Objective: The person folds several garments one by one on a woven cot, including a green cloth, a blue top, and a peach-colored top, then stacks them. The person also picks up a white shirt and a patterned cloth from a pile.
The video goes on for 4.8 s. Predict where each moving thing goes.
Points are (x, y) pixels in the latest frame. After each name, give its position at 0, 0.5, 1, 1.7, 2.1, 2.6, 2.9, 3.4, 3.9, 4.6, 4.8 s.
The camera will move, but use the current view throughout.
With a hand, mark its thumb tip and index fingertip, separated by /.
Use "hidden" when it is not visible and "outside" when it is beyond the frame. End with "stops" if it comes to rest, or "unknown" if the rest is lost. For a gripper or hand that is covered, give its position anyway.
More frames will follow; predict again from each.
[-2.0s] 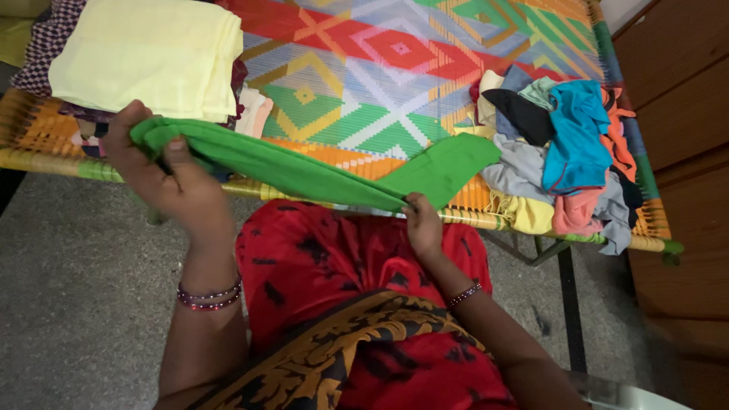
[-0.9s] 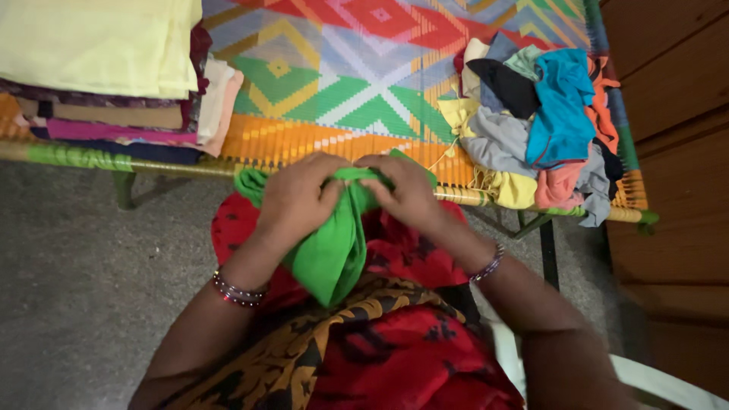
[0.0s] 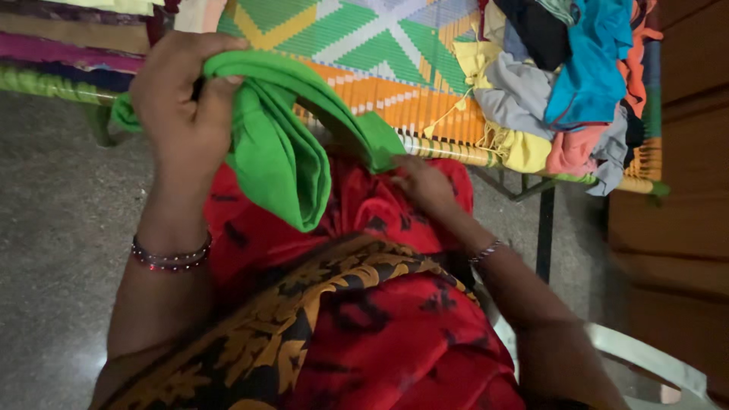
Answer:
green cloth: (285, 137) (286, 149) (327, 198) (363, 189) (372, 181) (427, 108) (350, 149) (366, 139) (370, 141) (351, 147) (334, 145)
left hand: (225, 77)/(234, 55) (244, 86)/(246, 67) (333, 171)/(348, 157) (354, 192)/(357, 173) (363, 185)/(370, 141) (279, 176)/(300, 150) (329, 183)/(337, 162) (334, 182)/(336, 158) (338, 172)/(342, 126) (295, 132)/(291, 115) (267, 140)/(272, 120)
right hand: (391, 181)/(392, 158) (422, 155)/(418, 139) (455, 161)/(458, 152) (443, 152)/(448, 144) (462, 135)/(474, 122) outside (358, 142)/(370, 113) (349, 171)/(336, 146) (348, 182)/(334, 153) (334, 199)/(342, 159) (356, 193)/(352, 162)

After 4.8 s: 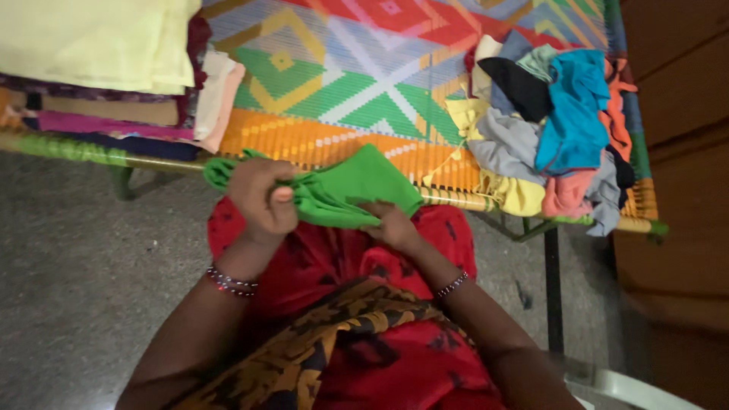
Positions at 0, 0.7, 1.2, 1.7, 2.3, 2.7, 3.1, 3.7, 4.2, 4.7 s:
green cloth: (342, 188) (341, 194) (373, 174) (361, 190) (382, 180) (377, 193) (376, 194) (387, 185) (347, 167) (342, 172)
left hand: (287, 187)/(289, 170) (283, 187)/(299, 173) (264, 140)/(275, 168) (277, 171)/(254, 183) (294, 185)/(278, 143) (301, 192)/(276, 152) (299, 197)/(298, 158) (302, 190)/(287, 162) (298, 194)/(299, 162) (299, 180)/(300, 163)
right hand: (361, 230)/(357, 201) (415, 197)/(417, 184) (484, 181)/(476, 166) (465, 192)/(470, 188) (480, 191)/(481, 184) (466, 204)/(473, 196) (467, 204)/(472, 181) (481, 191)/(489, 180) (332, 187)/(321, 166) (320, 210)/(319, 176)

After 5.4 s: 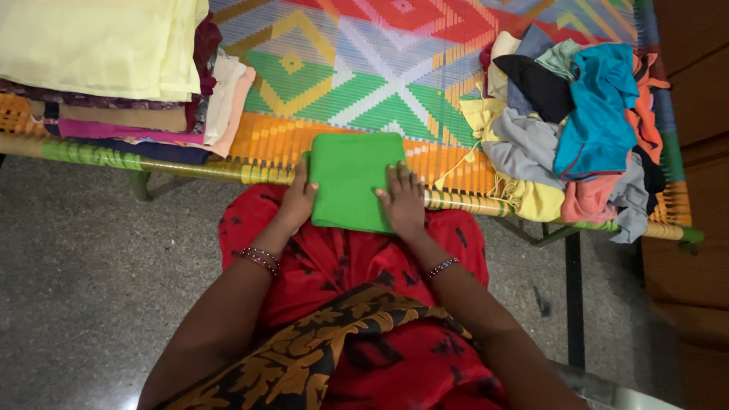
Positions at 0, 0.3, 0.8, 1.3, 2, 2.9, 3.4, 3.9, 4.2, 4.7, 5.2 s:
green cloth: (355, 182) (359, 180) (363, 176) (354, 172) (367, 191) outside outside (128, 12) stops
blue top: (597, 110) (597, 110) (597, 110) (597, 110) (597, 110) (597, 110) (597, 110) (597, 110) (597, 110) (597, 110) (599, 127)
left hand: (317, 180)/(302, 156) (315, 175)/(302, 148) (361, 192)/(354, 162) (319, 163)/(308, 143) (337, 176)/(326, 165) outside (144, 48)/(113, 59) (147, 84)/(102, 89) (311, 156)/(282, 135) (361, 186)/(362, 179) (518, 323)/(523, 324)
right hand: (376, 189)/(391, 164) (381, 190)/(401, 164) (364, 185)/(378, 157) (368, 180)/(384, 156) (389, 193)/(404, 167) (424, 205)/(431, 187) (416, 211)/(418, 201) (419, 213)/(422, 202) (433, 209)/(435, 197) (541, 177)/(559, 171) (542, 182)/(554, 173)

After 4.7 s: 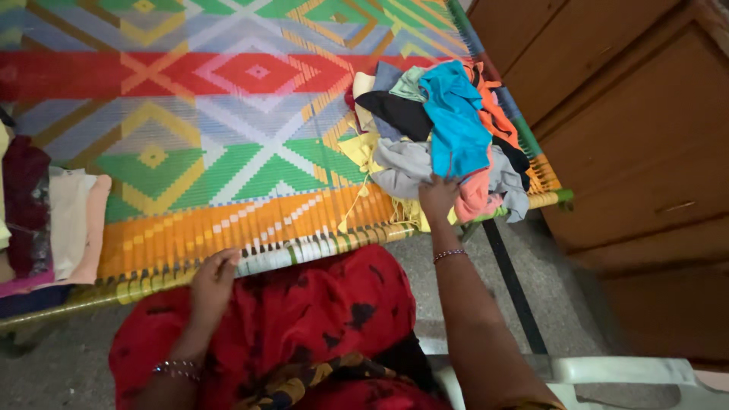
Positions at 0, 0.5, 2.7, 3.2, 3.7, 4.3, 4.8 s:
blue top: (456, 120) (454, 124) (297, 203) (296, 203) (300, 194) (293, 203) (288, 208)
left hand: (243, 259)/(244, 250) (386, 371)/(394, 368) unknown
right hand: (422, 183)/(435, 173) (425, 187)/(433, 175) (328, 254)/(322, 249) (319, 255)/(314, 249) (327, 241)/(323, 234) (361, 235)/(370, 217) (364, 228)/(359, 213)

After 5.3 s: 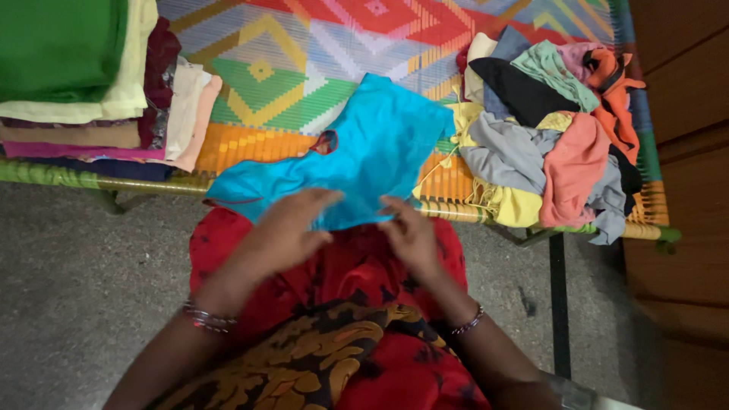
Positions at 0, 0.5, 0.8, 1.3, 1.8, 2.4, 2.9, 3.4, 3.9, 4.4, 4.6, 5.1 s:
blue top: (359, 154) (356, 173) (357, 185) (340, 214) (339, 163) (370, 226) (390, 221) (377, 185) (372, 189) (342, 200) (342, 196) (380, 150)
left hand: (319, 236)/(331, 194) (328, 234)/(352, 214) (337, 252)/(359, 238) (269, 247)/(281, 228) (245, 167)/(241, 150) (241, 204)/(251, 197) (303, 193)/(312, 167) (279, 166)/(278, 152) (303, 182)/(312, 168) (317, 185)/(323, 169) (341, 210)/(344, 175) (277, 124)/(274, 115)
right hand: (383, 222)/(385, 198) (402, 208)/(405, 182) (394, 216)/(396, 185) (416, 207)/(406, 186) (462, 196)/(458, 176) (497, 196)/(495, 194) (477, 221)/(470, 216) (480, 170)/(479, 160) (438, 195)/(438, 178) (366, 237)/(365, 201) (365, 235)/(359, 204) (488, 168)/(493, 155)

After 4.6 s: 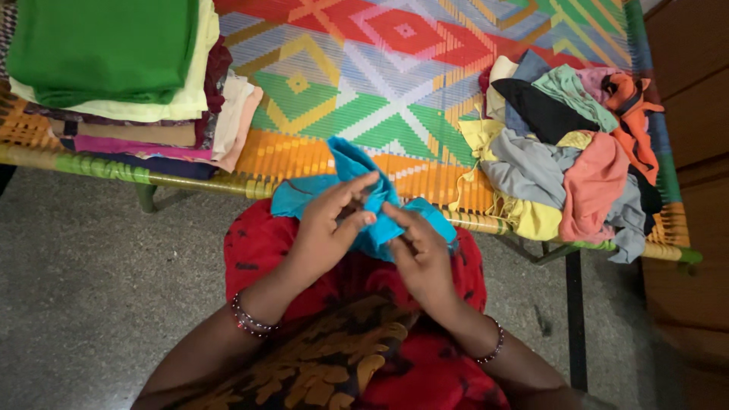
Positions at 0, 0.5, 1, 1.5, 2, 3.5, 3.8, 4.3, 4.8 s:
blue top: (370, 203) (409, 161) (409, 191) (419, 209) (400, 202) (358, 192) (363, 210) (340, 188) (365, 204)
left hand: (370, 215)/(374, 183) (320, 134)/(317, 127) (426, 113)/(429, 97) (431, 184)/(441, 163) (374, 184)/(391, 166) (326, 193)/(348, 194) (353, 192)/(364, 178) (379, 213)/(393, 197) (327, 166)/(330, 156)
right hand: (389, 241)/(386, 211) (508, 182)/(514, 170) (439, 204)/(442, 191) (431, 185)/(449, 183) (441, 200)/(445, 183) (403, 245)/(409, 221) (389, 254)/(392, 250) (373, 254)/(378, 251) (439, 231)/(443, 221)

